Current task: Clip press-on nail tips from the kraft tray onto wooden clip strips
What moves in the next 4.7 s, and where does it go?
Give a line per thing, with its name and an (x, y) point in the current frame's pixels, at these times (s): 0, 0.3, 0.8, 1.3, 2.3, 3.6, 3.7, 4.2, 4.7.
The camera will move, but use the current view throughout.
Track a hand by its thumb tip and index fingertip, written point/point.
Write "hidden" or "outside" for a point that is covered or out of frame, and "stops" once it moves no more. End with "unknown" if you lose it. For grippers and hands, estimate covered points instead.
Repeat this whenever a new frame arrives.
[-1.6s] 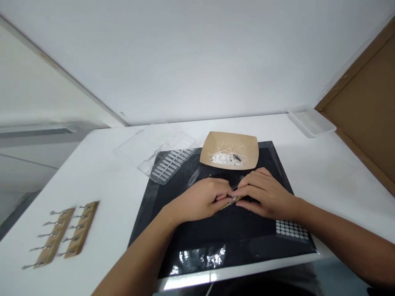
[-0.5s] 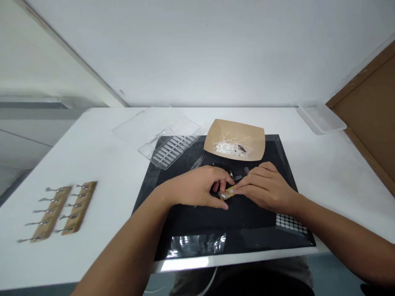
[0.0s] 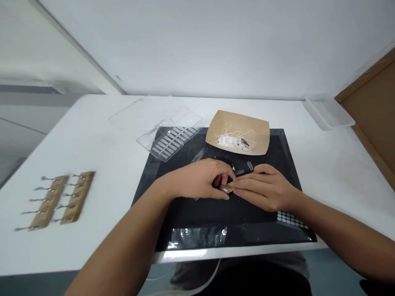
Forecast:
left hand: (228, 198)/(234, 185) (228, 198)/(233, 184) (227, 197)/(231, 186) (230, 198)/(226, 187) (233, 196)/(229, 187) (232, 198)/(236, 181) (231, 200)/(235, 181) (229, 205)/(232, 183) (230, 204)/(229, 188)
right hand: (241, 191)/(236, 194) (241, 192)/(237, 195) (237, 190)/(239, 189) (242, 190)/(239, 195) (244, 190)/(239, 193) (246, 187)/(244, 191) (245, 186)/(244, 190) (243, 188)/(244, 194) (239, 191)/(242, 189)

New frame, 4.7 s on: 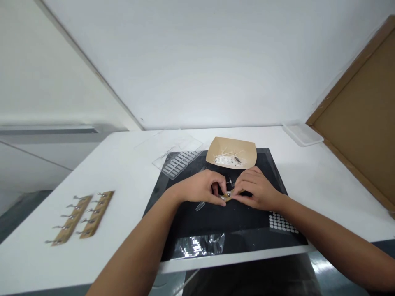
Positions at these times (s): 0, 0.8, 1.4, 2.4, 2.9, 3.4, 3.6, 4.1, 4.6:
small metal nail-tip peg: (230, 182) (230, 182) (230, 182) (230, 182) (230, 182) (230, 182) (231, 176) (239, 177) (237, 187)
left hand: (226, 208)/(225, 196) (228, 209)/(228, 200) (225, 208)/(227, 197) (221, 186)/(220, 185) (221, 185)/(221, 182) (226, 185)/(225, 183) (228, 179)/(227, 180) (240, 179)/(241, 180) (236, 193)/(234, 182)
right hand: (233, 197)/(235, 196) (232, 199)/(232, 193) (233, 197)/(235, 197) (248, 180)/(247, 178) (246, 179)/(245, 178) (246, 178)/(245, 178) (245, 178)/(245, 176) (240, 182)/(240, 171) (238, 196)/(236, 183)

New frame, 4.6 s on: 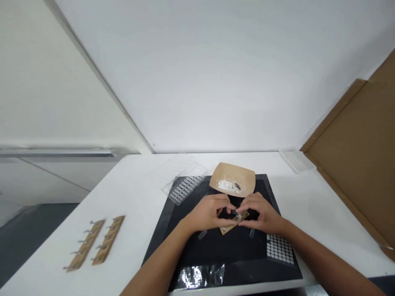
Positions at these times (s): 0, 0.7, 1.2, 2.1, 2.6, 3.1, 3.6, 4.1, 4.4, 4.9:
sheet of white adhesive dots: (280, 248) (280, 248) (280, 248) (280, 248) (280, 248) (280, 245) (289, 285) (242, 214) stops
left hand: (237, 224)/(236, 212) (234, 243)/(230, 218) (234, 243)/(230, 218) (229, 229)/(226, 208) (198, 251)/(201, 241) (183, 288)/(192, 289) (244, 237)/(250, 242) (233, 218)/(238, 217) (240, 225)/(243, 221) (244, 228)/(243, 225)
right hand: (239, 226)/(237, 213) (237, 230)/(235, 217) (241, 227)/(237, 212) (242, 220)/(242, 218) (250, 213)/(247, 211) (274, 251)/(270, 234) (299, 294)/(286, 295) (250, 213)/(239, 214) (252, 218)/(247, 222) (249, 221)/(246, 222)

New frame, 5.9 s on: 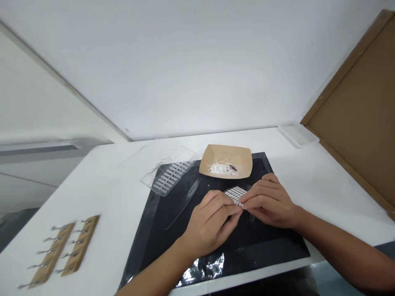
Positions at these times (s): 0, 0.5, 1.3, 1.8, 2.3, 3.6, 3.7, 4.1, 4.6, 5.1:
left hand: (237, 211)/(242, 211) (237, 213)/(241, 213) (237, 215)/(243, 217) (237, 215)/(241, 217) (238, 215)/(240, 219) stops

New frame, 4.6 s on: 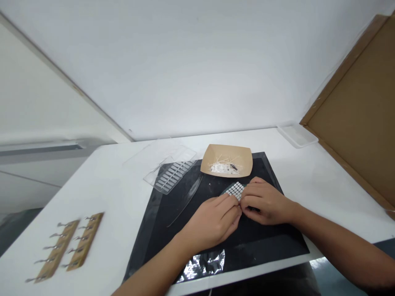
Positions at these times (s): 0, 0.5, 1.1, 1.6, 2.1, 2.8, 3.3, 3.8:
sheet of white adhesive dots: (235, 192) (234, 190) (234, 190) (234, 190) (234, 190) (233, 190) (238, 192) (244, 190)
right hand: (244, 207)/(245, 211) (244, 207)/(246, 211) (243, 208)/(245, 211) (244, 207)/(245, 211) (243, 207)/(246, 211) (244, 208)/(245, 211) (249, 200)/(249, 205) (253, 201)/(251, 204)

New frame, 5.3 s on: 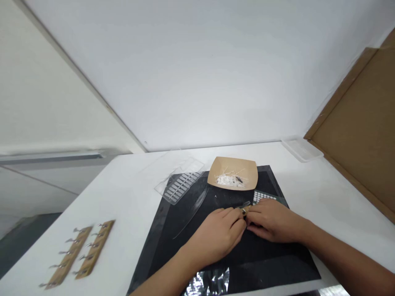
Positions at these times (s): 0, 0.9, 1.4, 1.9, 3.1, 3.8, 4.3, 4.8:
left hand: (244, 229)/(242, 231) (241, 222)/(241, 226) (242, 220)/(243, 223) (242, 221)/(243, 222) (243, 229)/(240, 232) stops
right hand: (251, 228)/(251, 227) (248, 223)/(248, 224) (249, 218)/(247, 220) (250, 218)/(249, 220) (250, 221)/(248, 221) (251, 223)/(251, 226) (251, 222)/(251, 225) (251, 220)/(251, 223)

